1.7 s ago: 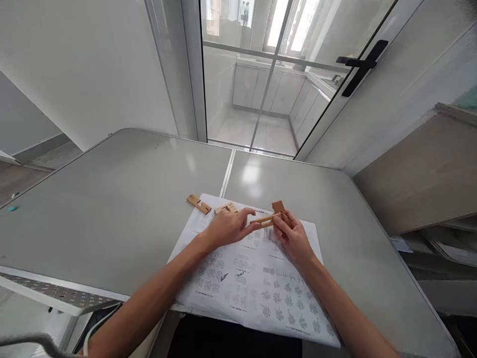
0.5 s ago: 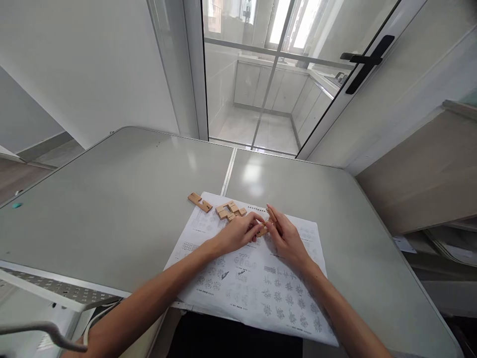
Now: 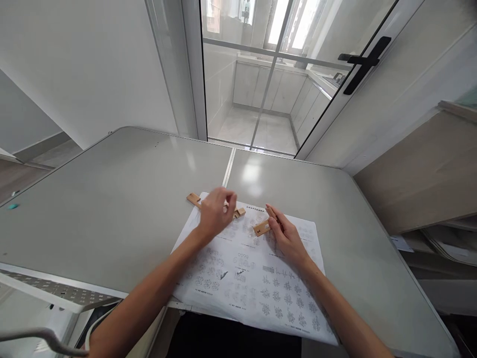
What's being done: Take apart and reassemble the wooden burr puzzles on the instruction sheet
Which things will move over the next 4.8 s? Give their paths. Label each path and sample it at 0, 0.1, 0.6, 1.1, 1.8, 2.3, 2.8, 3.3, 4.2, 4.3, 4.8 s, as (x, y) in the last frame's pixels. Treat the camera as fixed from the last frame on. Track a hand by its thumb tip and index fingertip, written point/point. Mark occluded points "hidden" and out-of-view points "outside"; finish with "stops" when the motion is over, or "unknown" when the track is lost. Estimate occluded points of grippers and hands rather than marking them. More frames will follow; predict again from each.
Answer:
slotted wooden puzzle slat: (262, 229) (261, 229) (267, 223) (268, 222) (268, 221) (268, 222) (267, 219) (264, 218) (265, 219) (265, 219) (261, 215)
side-notched wooden slat with logo: (195, 201) (195, 201) (203, 205) (207, 199) (213, 186) (238, 204) (257, 215) (253, 211) (256, 213) (257, 213) (257, 218)
left hand: (234, 197)/(234, 203) (218, 184)/(218, 193) (208, 187)/(201, 201) (216, 194)/(202, 204) (215, 171)/(219, 183) (242, 191)/(251, 200) (258, 208)/(264, 210) (257, 215)/(265, 211) (258, 212)/(256, 205) (259, 213)/(256, 206) (260, 222)/(251, 222)
right hand: (271, 218)/(265, 205) (271, 218)/(266, 204) (276, 213)/(271, 203) (277, 211)/(270, 203) (277, 211)/(271, 204) (276, 211)/(270, 204) (274, 215)/(266, 204) stops

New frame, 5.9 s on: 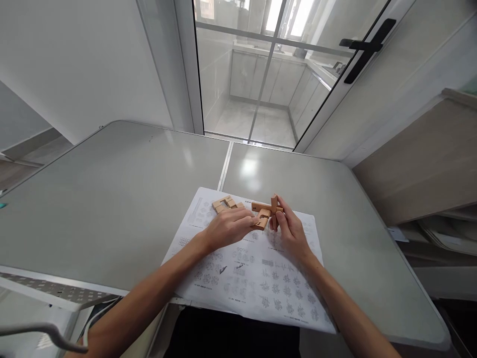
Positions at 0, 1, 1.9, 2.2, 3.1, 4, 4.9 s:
slotted wooden puzzle slat: (265, 207) (264, 210) (258, 213) (254, 222) (255, 227) (259, 221) (259, 220)
brown notched wooden slat: (274, 211) (274, 212) (269, 219) (264, 220) (265, 222) (274, 213) (272, 219)
side-notched wooden slat with logo: (261, 220) (260, 221) (253, 213) (250, 206) (251, 209) (266, 222) (263, 221)
left hand: (258, 228)/(258, 228) (260, 226)/(259, 228) (257, 215)/(247, 219) (249, 197)/(240, 205) (254, 202)/(254, 201) (270, 242)/(266, 207) (268, 244)/(263, 204)
right hand: (279, 213)/(273, 196) (278, 213)/(270, 198) (274, 212)/(264, 205) (264, 227)/(258, 205) (269, 222)/(266, 224) (278, 213)/(273, 215) (276, 216)/(273, 217)

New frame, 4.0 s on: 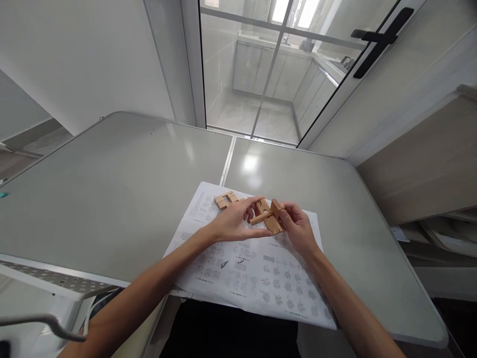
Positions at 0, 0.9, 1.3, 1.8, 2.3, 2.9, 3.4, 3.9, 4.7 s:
slotted wooden puzzle slat: (262, 217) (261, 216) (263, 216) (265, 215) (266, 217) (271, 216) (273, 218) (269, 216) (264, 213)
brown notched wooden slat: (277, 209) (275, 215) (280, 210) (282, 209) (272, 217) (271, 215) (270, 217) (269, 214) (283, 212)
right hand: (281, 209)/(275, 212) (278, 212)/(275, 213) (282, 210)/(277, 211) (283, 209)/(279, 209) (274, 217)/(273, 215) (278, 224)/(271, 212) (270, 236)/(264, 206) (269, 229)/(263, 205) (291, 215)/(275, 201)

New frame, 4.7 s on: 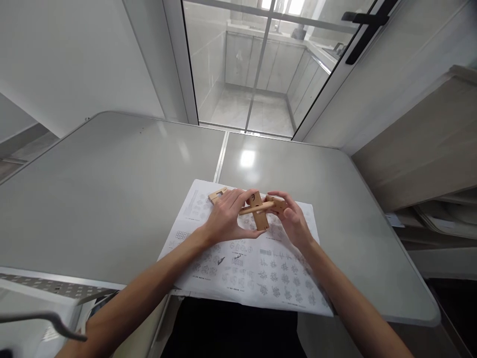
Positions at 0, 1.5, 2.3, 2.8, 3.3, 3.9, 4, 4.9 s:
brown notched wooden slat: (277, 206) (282, 197) (277, 203) (279, 204) (277, 205) (273, 203) (274, 204) (277, 209)
left hand: (265, 228)/(261, 193) (266, 229)/(258, 189) (264, 232)/(266, 199) (265, 228)/(267, 199) (265, 226)/(268, 198) (268, 229)/(262, 190) (266, 228)/(264, 192) (262, 220)/(269, 201)
right hand: (284, 208)/(269, 196) (285, 192)/(277, 202) (284, 197)/(264, 201) (286, 197)/(268, 201) (284, 199)/(264, 201) (285, 198)/(261, 187) (281, 201)/(260, 189) (253, 222)/(261, 196)

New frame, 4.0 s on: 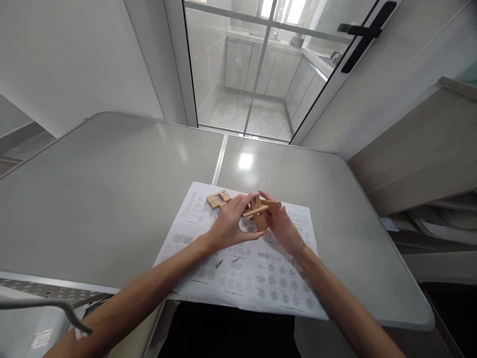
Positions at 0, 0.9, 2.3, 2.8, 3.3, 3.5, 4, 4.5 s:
slotted wooden puzzle slat: (256, 211) (259, 216) (253, 216) (255, 218) (257, 219) (257, 218) (257, 222) (257, 225)
brown notched wooden slat: (272, 207) (275, 212) (268, 207) (275, 209) (277, 211) (277, 210) (274, 216) (274, 220)
side-notched wooden slat with logo: (259, 215) (257, 213) (250, 206) (256, 211) (258, 211) stops
left hand: (264, 231)/(262, 195) (261, 224)/(268, 204) (260, 221)/(251, 190) (265, 232)/(256, 194) (266, 232)/(262, 199) (266, 231)/(261, 200) (265, 234)/(256, 196) (268, 241)/(262, 194)
right hand: (280, 205)/(259, 193) (251, 225)/(260, 199) (265, 211)/(256, 194) (269, 213)/(259, 212) (271, 215)/(267, 214) (271, 213)/(265, 211) (284, 203)/(260, 201) (274, 204)/(257, 201)

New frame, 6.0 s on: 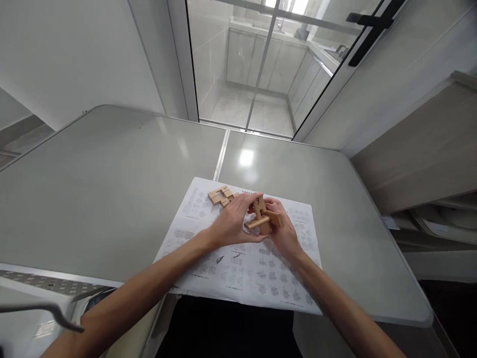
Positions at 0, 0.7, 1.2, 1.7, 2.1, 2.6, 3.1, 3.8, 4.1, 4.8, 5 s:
slotted wooden puzzle slat: (258, 222) (252, 214) (253, 216) (282, 194) (291, 192) stops
brown notched wooden slat: (274, 218) (266, 203) (270, 207) (283, 194) (293, 194) (297, 194) (297, 194) (297, 193) (293, 194) stops
side-notched wooden slat with logo: (262, 215) (258, 205) (261, 213) (281, 189) (290, 191) stops
square interlocking wooden block puzzle: (221, 197) (221, 197) (221, 197) (221, 197) (228, 194) (230, 197) (236, 199) (241, 202) (239, 202) (248, 222) (248, 221)
left hand: (267, 234)/(267, 197) (266, 222)/(258, 187) (268, 229)/(264, 194) (261, 214)/(254, 180) (244, 200)/(236, 177) (240, 199)/(236, 181) (247, 207)/(237, 183) (251, 212)/(242, 191) (256, 210)/(243, 190) (249, 208)/(254, 205) (248, 234)/(257, 207)
right hand: (273, 202)/(261, 202) (275, 204)/(247, 206) (271, 215)/(251, 212) (278, 197)/(279, 185) (280, 195)/(297, 184) (285, 192)/(298, 186) (286, 192)/(304, 184) (289, 191)/(304, 184) (297, 193)/(308, 184) (251, 234)/(251, 208) (249, 238)/(254, 206)

